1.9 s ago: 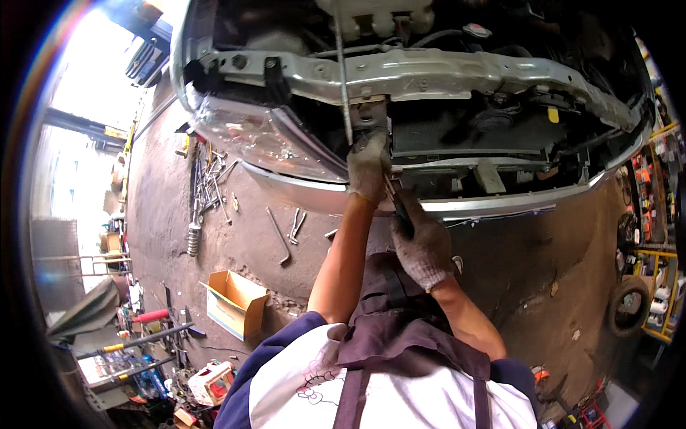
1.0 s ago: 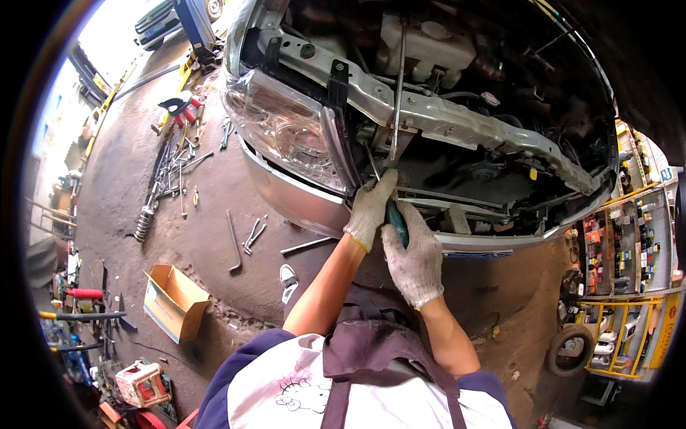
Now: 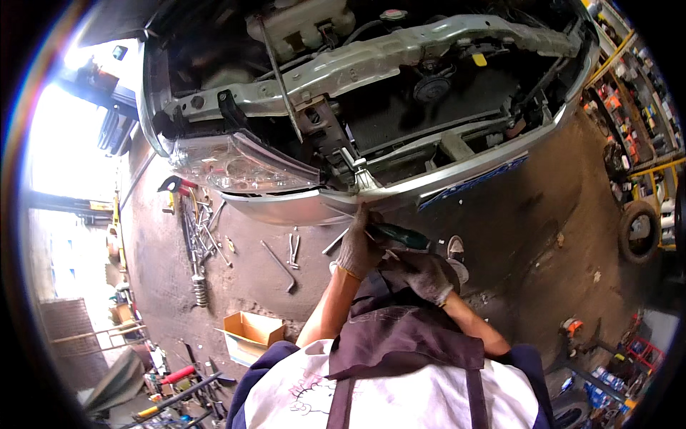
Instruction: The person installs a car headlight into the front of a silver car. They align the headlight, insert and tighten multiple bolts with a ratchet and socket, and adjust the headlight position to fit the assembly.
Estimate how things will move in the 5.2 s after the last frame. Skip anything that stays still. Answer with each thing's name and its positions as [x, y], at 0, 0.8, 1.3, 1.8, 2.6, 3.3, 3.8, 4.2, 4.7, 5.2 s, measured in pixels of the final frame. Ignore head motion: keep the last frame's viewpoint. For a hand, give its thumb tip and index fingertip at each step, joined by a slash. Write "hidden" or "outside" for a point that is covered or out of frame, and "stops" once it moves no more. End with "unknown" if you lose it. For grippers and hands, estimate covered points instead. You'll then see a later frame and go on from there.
green-handled screwdriver: [390, 232] [379, 217] [373, 236] [368, 240] [362, 239] hidden hidden [351, 229] stops
metal socket wrench: [392, 257] [388, 258] [386, 263] [384, 262] [393, 279] [417, 270] [350, 188] [338, 184] [333, 175] [332, 162]
left hand: [359, 204]/[374, 219] [346, 216]/[367, 214] [349, 221]/[363, 227] [354, 226]/[367, 228] [371, 230]/[386, 236] [382, 236]/[376, 223] [344, 172]/[342, 170] [330, 150]/[355, 147] [333, 155]/[359, 148] [367, 196]/[369, 173]
right hand: [396, 273]/[391, 260] [401, 275]/[406, 275] [399, 279]/[408, 281] [395, 274]/[402, 278] [380, 260]/[380, 240] [406, 247]/[406, 232] [341, 166]/[341, 151] [328, 156]/[328, 140] [326, 159]/[329, 144] [324, 158]/[327, 148]

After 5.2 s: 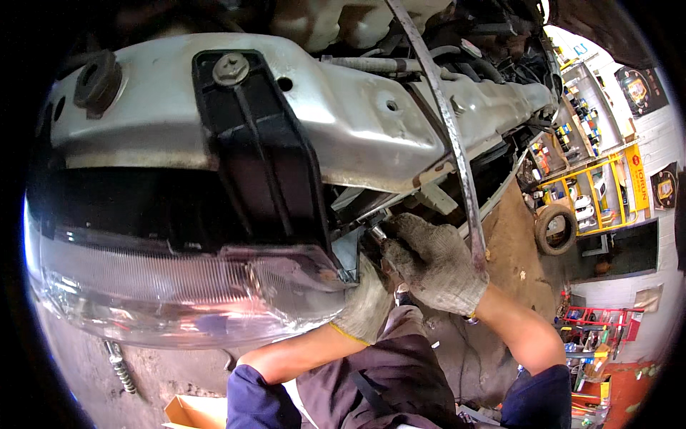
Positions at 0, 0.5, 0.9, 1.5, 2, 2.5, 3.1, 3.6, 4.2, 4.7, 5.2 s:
metal socket wrench: [405, 257] [406, 256] [411, 264] [407, 286] [379, 290] [372, 301] [365, 304] [371, 313] [373, 313] [385, 308] [368, 312]
left hand: [389, 278]/[392, 248] [387, 281]/[390, 252] [377, 273]/[380, 247] [414, 290]/[415, 283] [397, 295]/[397, 301] [379, 310]/[387, 321] [378, 310]/[377, 316] [381, 316]/[393, 317] [388, 311]/[381, 316] [387, 318]/[403, 317] [387, 307]/[391, 314]
right hand: [388, 250]/[385, 231] [385, 242]/[377, 232] [377, 236]/[378, 235] [356, 226]/[362, 225] [338, 228]/[339, 228] [334, 230]/[328, 251] [328, 240]/[328, 244] [322, 274]/[319, 251] [321, 269]/[322, 255] [320, 264]/[320, 249] [311, 273]/[319, 270]

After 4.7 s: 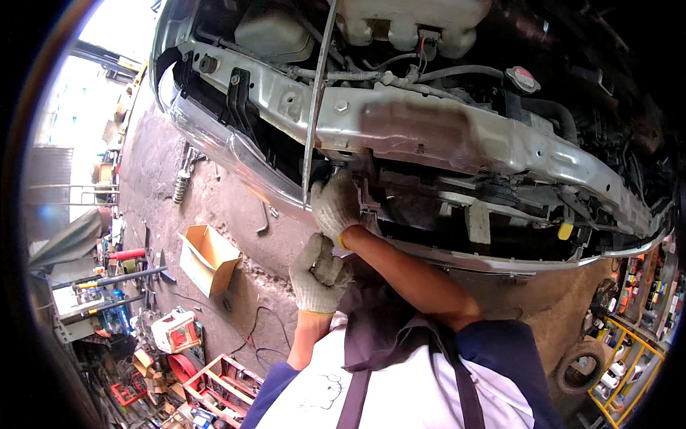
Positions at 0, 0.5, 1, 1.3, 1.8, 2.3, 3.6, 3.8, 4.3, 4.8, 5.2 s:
metal socket wrench: [327, 236] [323, 233] [318, 232] [325, 227] [331, 222] [338, 207] [336, 214] [339, 206] [335, 211] [301, 252] [214, 233]
left hand: [313, 236]/[321, 244] [326, 235]/[327, 243] [319, 237]/[321, 246] [322, 237]/[330, 246] [312, 231]/[329, 244] [327, 226]/[333, 236] [335, 221]/[346, 237] [336, 219]/[345, 233] [332, 221]/[343, 234] [301, 265]/[319, 262] [204, 242]/[213, 239]
right hand: [315, 181]/[331, 176] [314, 186]/[325, 190] [314, 180]/[325, 191] [316, 181]/[329, 192] [325, 181]/[328, 184] [332, 174]/[339, 175] [398, 289]/[403, 282] [401, 292]/[406, 284] [393, 302]/[400, 295] [315, 307]/[341, 291] [241, 264]/[250, 248]

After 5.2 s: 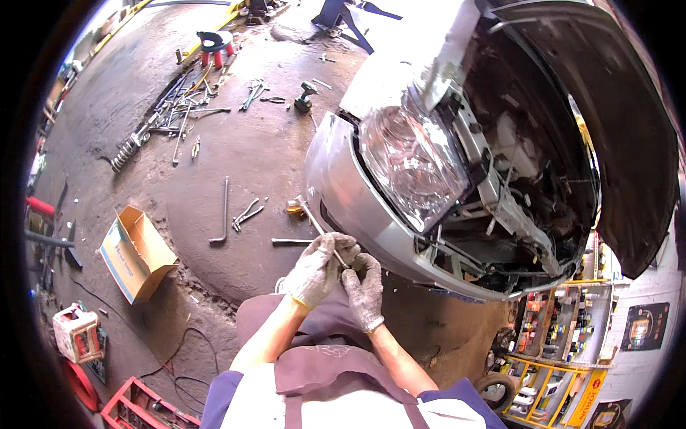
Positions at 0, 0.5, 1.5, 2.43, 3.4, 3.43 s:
metal socket wrench: [322, 232] [308, 157] [335, 171] [467, 165] [253, 141] [253, 144]
left hand: [326, 238]/[344, 238] [316, 156]/[324, 158] [438, 183]/[453, 183] [460, 216]/[475, 211] [363, 140]/[372, 153] [364, 141]/[372, 154]
right hand: [346, 272]/[361, 256] [309, 183]/[310, 174] [402, 169]/[397, 155] [472, 135]/[478, 138] [265, 154]/[269, 142] [268, 156]/[272, 145]

